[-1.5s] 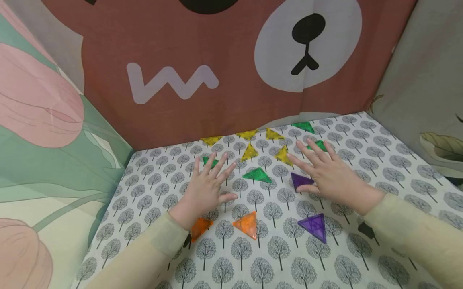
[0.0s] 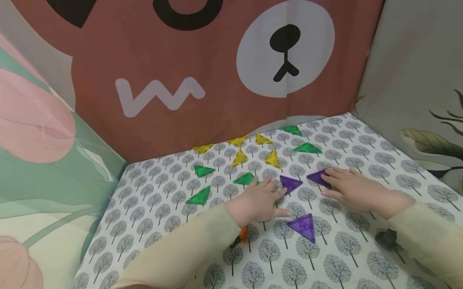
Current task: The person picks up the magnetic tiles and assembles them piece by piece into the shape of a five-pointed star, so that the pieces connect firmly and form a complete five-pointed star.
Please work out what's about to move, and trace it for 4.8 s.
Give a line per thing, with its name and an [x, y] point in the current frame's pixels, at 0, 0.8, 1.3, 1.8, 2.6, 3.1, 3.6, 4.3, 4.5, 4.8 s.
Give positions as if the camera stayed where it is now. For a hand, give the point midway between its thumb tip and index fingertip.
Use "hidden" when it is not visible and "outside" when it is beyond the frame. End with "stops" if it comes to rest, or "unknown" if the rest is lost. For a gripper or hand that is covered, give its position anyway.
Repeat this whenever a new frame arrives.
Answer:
purple triangular magnetic tile: [320, 177] [308, 178] [301, 179] stops
purple triangular magnetic tile: [304, 226] [304, 226] [304, 226] [304, 226] [310, 222] [321, 200] [319, 188] [313, 184] stops
right hand: [322, 185] [311, 185] [305, 187] [304, 187] [317, 241] [332, 207] [328, 194] [320, 188] stops

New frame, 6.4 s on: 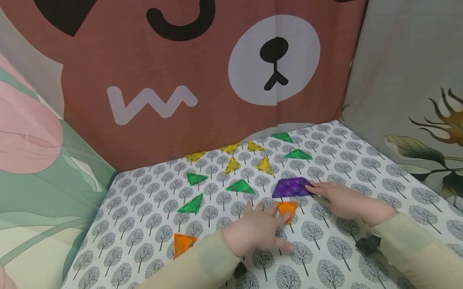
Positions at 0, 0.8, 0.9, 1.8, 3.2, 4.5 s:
orange triangular magnetic tile: [288, 210] [287, 204] [286, 205] [283, 202] stops
orange triangular magnetic tile: [182, 244] [182, 244] [182, 244] [175, 248] [299, 237] [305, 211]
left hand: [296, 231] [297, 225] [295, 229] [198, 268] [314, 265] [327, 232]

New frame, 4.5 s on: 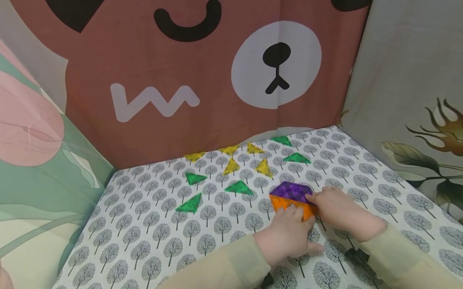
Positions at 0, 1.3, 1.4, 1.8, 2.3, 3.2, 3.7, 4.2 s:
purple triangular magnetic tile: [305, 195] [299, 188] [299, 188] hidden hidden [301, 188] stops
orange triangular magnetic tile: [305, 210] [302, 202] [301, 201] [295, 196] stops
green triangular magnetic tile: [191, 205] [191, 205] [191, 205] [189, 202] [191, 201] [196, 201] [204, 201] [211, 200]
left hand: [324, 234] [209, 205] [196, 207] [191, 209] [197, 208] [199, 209] [205, 207] [211, 206]

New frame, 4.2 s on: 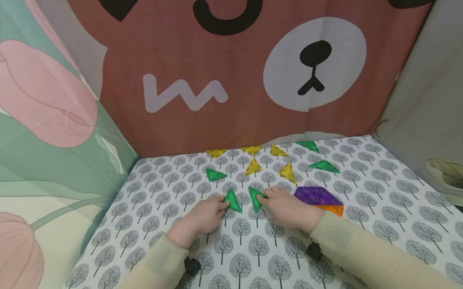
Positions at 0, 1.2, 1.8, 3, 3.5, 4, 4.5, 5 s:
green triangular magnetic tile: [232, 201] [242, 199] hidden [248, 200] stops
left hand: [230, 206] [241, 204] unknown
right hand: [266, 205] [266, 205] [266, 206] [262, 201] [262, 169] [254, 171] stops

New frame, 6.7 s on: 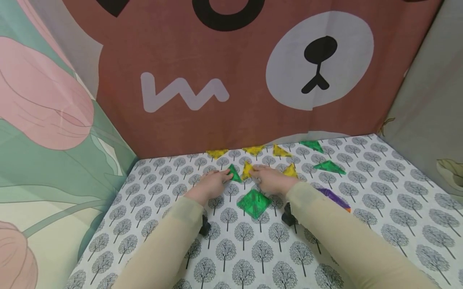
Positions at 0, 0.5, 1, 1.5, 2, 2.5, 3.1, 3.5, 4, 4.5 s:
green triangular magnetic tile: [329, 167] [329, 167] [329, 167] [329, 167] [329, 167] [329, 167] [328, 168] [326, 167] [323, 169] [316, 169]
left hand: [232, 178] [231, 178] [231, 178] [232, 179] [235, 178] [235, 174] [275, 178] [288, 178] [287, 183] [287, 183]
right hand: [253, 176] [253, 176] [252, 177] [252, 177] [251, 178] [264, 171] [339, 169] [341, 174] [337, 178] [327, 177]

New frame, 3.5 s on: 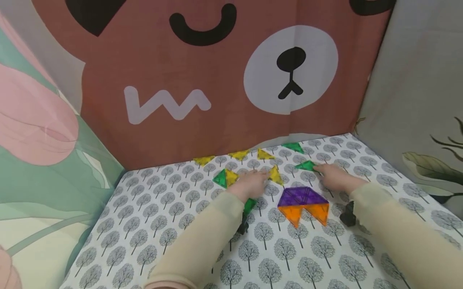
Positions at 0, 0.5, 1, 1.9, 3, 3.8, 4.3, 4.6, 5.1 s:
green triangular magnetic tile: [306, 166] [303, 168] [296, 169] [287, 172] stops
right hand: [320, 172] [316, 176] [307, 176] [295, 179] [292, 180] [288, 177] [261, 161] [251, 161] [236, 159]

